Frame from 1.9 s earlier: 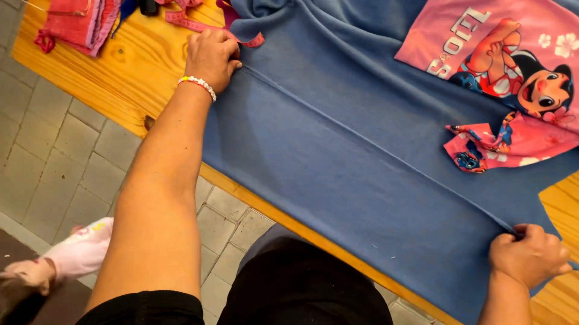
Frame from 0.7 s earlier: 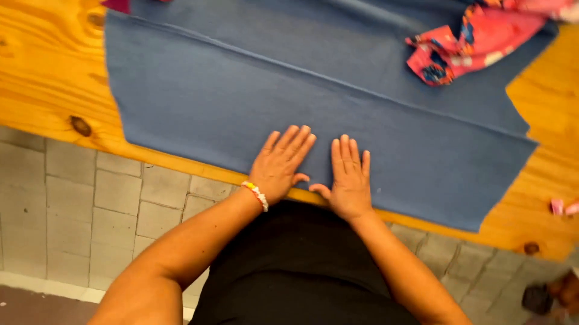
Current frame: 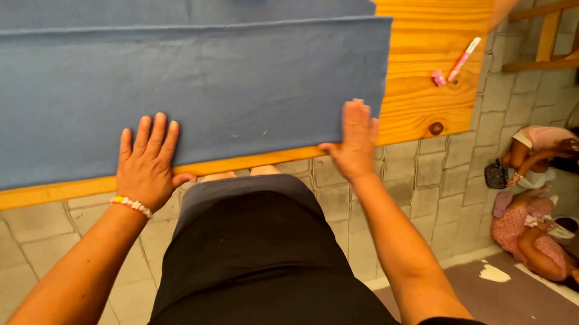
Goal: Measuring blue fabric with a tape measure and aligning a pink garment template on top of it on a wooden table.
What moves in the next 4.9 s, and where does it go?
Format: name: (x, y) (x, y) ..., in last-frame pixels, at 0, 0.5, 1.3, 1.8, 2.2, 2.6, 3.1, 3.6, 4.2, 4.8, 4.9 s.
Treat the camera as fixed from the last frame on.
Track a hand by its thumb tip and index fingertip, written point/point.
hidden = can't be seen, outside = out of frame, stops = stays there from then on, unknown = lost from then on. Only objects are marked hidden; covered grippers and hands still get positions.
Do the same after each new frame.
blue fleece fabric: (199, 77) (199, 77) (199, 77) (199, 77) (199, 77) (199, 77) (187, 83) (191, 79) (135, 70) (153, 61) (161, 57)
left hand: (195, 178)/(176, 125) (203, 174)/(177, 121) (8, 147)/outside (42, 109)/outside (80, 116)/(34, 43) (105, 116)/(65, 48) (141, 35)/(145, 41) (145, 37)/(130, 33) (184, 64)/(170, 22) (223, 38)/(214, 13) (240, 42)/(232, 15)
right hand: (316, 146)/(348, 103) (333, 142)/(362, 94) (293, 124)/(310, 77) (233, 88)/(255, 38) (215, 93)/(231, 32) (207, 98)/(222, 33) (225, 44)/(216, 35) (222, 33)/(225, 28) (191, 60)/(186, 30) (230, 69)/(237, 36) (249, 57)/(254, 35)

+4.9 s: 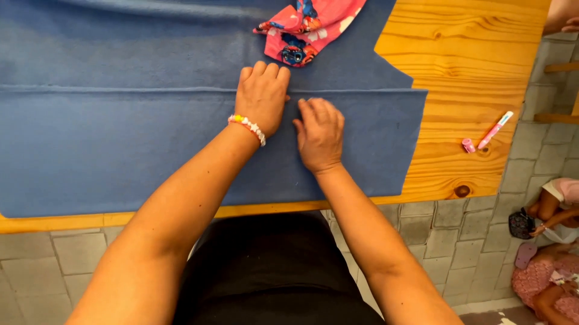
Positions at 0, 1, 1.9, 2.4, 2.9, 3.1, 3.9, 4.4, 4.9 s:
blue fleece fabric: (208, 95) (224, 98) (239, 93) (250, 93) (210, 98) (207, 101) (197, 98) (177, 99) (166, 97)
left hand: (286, 102)/(283, 83) (329, 87)/(321, 81) (368, 91)/(366, 85) (357, 113)/(375, 98) (287, 100)/(286, 80) (296, 88)/(295, 83) (271, 96)/(267, 86) (243, 85)/(246, 83) (229, 86)/(236, 83)
right hand: (293, 119)/(301, 101) (310, 117)/(333, 90) (351, 120)/(374, 100) (342, 120)/(374, 83) (301, 117)/(303, 101) (299, 114)/(302, 101) (288, 117)/(297, 88) (270, 116)/(269, 87) (250, 123)/(241, 92)

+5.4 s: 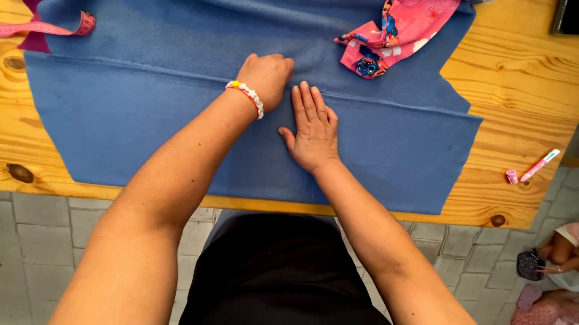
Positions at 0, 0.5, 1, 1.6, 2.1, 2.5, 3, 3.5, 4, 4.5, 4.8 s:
blue fleece fabric: (262, 122) (258, 111) (281, 91) (278, 89) (282, 97) (281, 95) (266, 87) (269, 91) stops
pink tape measure: (47, 28) (47, 28) (47, 28) (47, 28) (47, 28) (47, 28) (47, 28) (76, 16) hidden hidden hidden
left hand: (275, 81)/(283, 82) (247, 79)/(258, 77) (228, 87)/(241, 76) (187, 75)/(203, 69) (153, 74)/(159, 60) (118, 70)/(119, 54) (45, 69)/(21, 48) (48, 41)/(47, 39) (34, 34)/outside (115, 99)/(51, 44) (135, 142)/(85, 95)
right hand: (280, 128)/(295, 90) (260, 128)/(266, 91) (246, 123)/(224, 98) (215, 122)/(211, 81) (192, 115)/(164, 82) (164, 113)/(149, 71) (153, 115)/(142, 67) (151, 117)/(135, 78) (155, 118)/(132, 78) (155, 117)/(130, 75) (185, 131)/(177, 84)

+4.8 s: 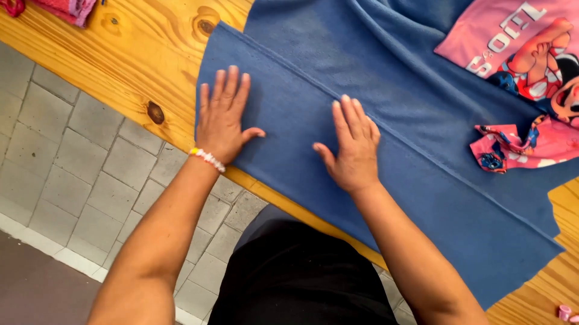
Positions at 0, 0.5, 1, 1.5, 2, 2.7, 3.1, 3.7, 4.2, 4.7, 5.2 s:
blue fleece fabric: (380, 126) (380, 126) (380, 126) (380, 126) (380, 126) (380, 126) (381, 142) (380, 135) (377, 132) (379, 136) (355, 123)
left hand: (268, 135)/(248, 78) (317, 199)/(318, 142) (336, 213)/(329, 152) (363, 219)/(365, 162) (456, 310)/(493, 290) (442, 314)/(482, 307) (485, 318)/(495, 316) (490, 316)/(484, 308) (478, 306)/(482, 302) (474, 310)/(486, 307) (464, 313)/(495, 300)
right hand: (314, 145)/(335, 106) (326, 212)/(363, 175) (430, 267)/(480, 251) (460, 288)/(508, 275) (496, 318)/(507, 309) outside/(487, 314) (484, 322)/(482, 319) (467, 304)/(481, 316) (468, 300)/(486, 312) (472, 307)/(496, 322) (493, 318)/(500, 315)

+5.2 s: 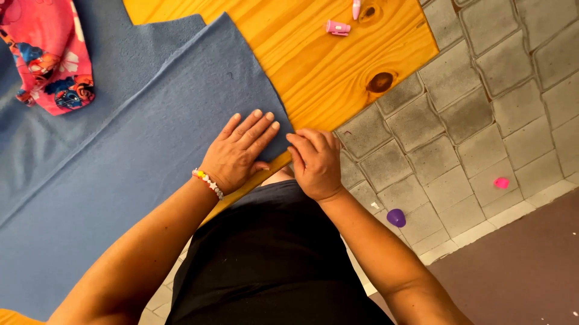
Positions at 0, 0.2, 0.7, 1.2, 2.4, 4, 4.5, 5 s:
pink Lilo & Stitch shirt: (50, 54) (50, 54) (50, 54) (50, 54) outside (101, 145) (202, 156) (209, 147)
left hand: (275, 172)/(279, 126) (267, 166)/(259, 110) (192, 182)/(143, 147) (127, 212)/(75, 201) outside outside (131, 242)/(121, 242) (138, 237)/(130, 237)
right hand: (288, 145)/(288, 136) (282, 148)/(281, 137) (248, 139)/(256, 102) (224, 106)/(225, 80) outside/(24, 44) (177, 56)/(160, 24) (258, 139)/(269, 130) (278, 133)/(278, 117)

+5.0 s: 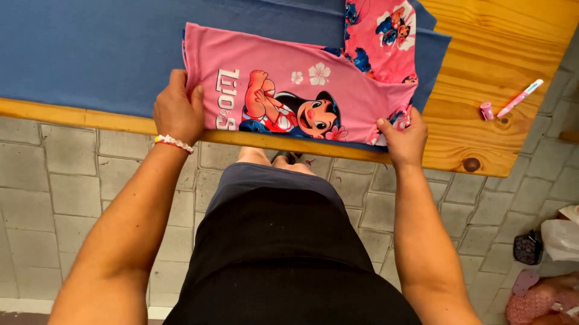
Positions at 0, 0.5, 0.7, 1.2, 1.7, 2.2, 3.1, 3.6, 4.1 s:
blue fleece fabric: (149, 54) (149, 54) (149, 54) (149, 54) (149, 54) (149, 54) (149, 54) (247, 46) (219, 44)
pink Lilo & Stitch shirt: (303, 86) (302, 87) (305, 87) (309, 54) (309, 49) (308, 51) outside outside outside
left hand: (198, 90)/(189, 83) (203, 55)/(189, 52) (199, 54)/(186, 62) (180, 7)/(174, 21) (198, 40)/(188, 50) (200, 43)/(184, 46) outside unknown
right hand: (380, 122)/(394, 112) (390, 88)/(399, 84) (388, 92)/(399, 85) (425, 57)/(423, 56) (390, 89)/(408, 83) (394, 90)/(411, 92) outside (413, 101)/(428, 104) (424, 97)/(434, 96)

